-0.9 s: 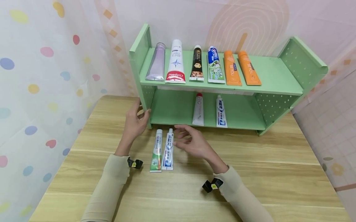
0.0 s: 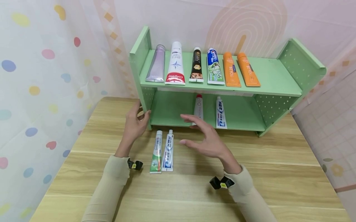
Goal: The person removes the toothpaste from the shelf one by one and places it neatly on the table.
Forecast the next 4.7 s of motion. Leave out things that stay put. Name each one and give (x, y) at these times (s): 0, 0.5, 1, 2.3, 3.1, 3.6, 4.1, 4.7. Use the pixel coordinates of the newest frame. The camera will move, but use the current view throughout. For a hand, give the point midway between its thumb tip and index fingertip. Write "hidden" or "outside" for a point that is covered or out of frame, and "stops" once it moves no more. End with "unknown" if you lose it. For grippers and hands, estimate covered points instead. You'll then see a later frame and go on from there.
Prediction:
right hand: (173, 129) (184, 123) (199, 116) (240, 85) (249, 60) (249, 57) (243, 60) (237, 66)

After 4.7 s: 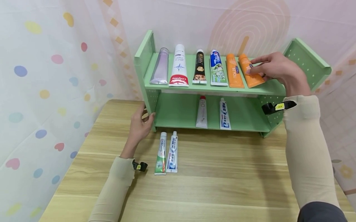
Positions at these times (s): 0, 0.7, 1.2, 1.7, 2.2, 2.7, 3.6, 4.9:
orange toothpaste tube: (250, 71) (252, 70) (254, 69) (255, 68) (255, 70) (254, 75) (246, 89) (226, 113)
right hand: (240, 67) (243, 66) (244, 66) (247, 67) (247, 69) (246, 75) (239, 87) (220, 111)

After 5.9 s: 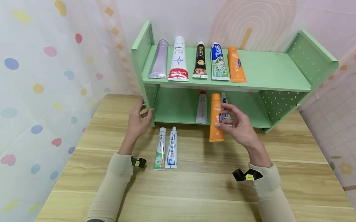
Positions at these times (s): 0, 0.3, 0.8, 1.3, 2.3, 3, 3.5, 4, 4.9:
orange toothpaste tube: (216, 118) (213, 120) (206, 125) (199, 131) (187, 143) (184, 148) stops
right hand: (209, 115) (205, 117) (198, 122) (192, 127) (180, 139) (177, 144) (177, 144) (178, 144) (181, 132)

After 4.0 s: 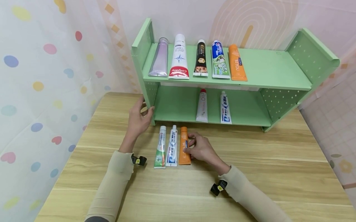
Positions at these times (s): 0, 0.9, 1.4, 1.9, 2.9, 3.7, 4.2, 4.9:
right hand: (178, 143) (181, 131) (186, 122) (193, 115) (224, 90) (244, 66) (245, 56) (236, 52)

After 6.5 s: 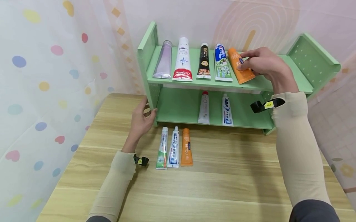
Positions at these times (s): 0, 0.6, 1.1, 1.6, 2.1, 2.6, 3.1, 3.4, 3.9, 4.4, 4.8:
orange toothpaste tube: (240, 66) (243, 63) (243, 62) (244, 63) (246, 65) (243, 71) (242, 79) (241, 85) (235, 95) (227, 107) (224, 113)
right hand: (230, 62) (234, 59) (235, 59) (235, 60) (237, 64) (236, 70) (234, 78) (233, 84) (227, 93) (219, 104) (216, 110)

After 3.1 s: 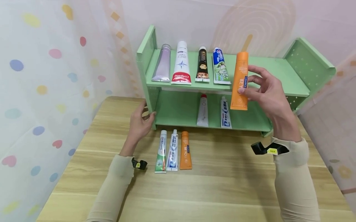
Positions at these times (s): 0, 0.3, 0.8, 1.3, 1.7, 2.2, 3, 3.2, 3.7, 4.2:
orange toothpaste tube: (241, 81) (239, 87) (234, 97) (226, 109) (223, 115) (216, 121) (208, 133) (207, 136) (203, 145) (200, 149)
right hand: (233, 80) (231, 86) (225, 96) (218, 107) (215, 113) (209, 118) (201, 129) (199, 132) (195, 140) (193, 145)

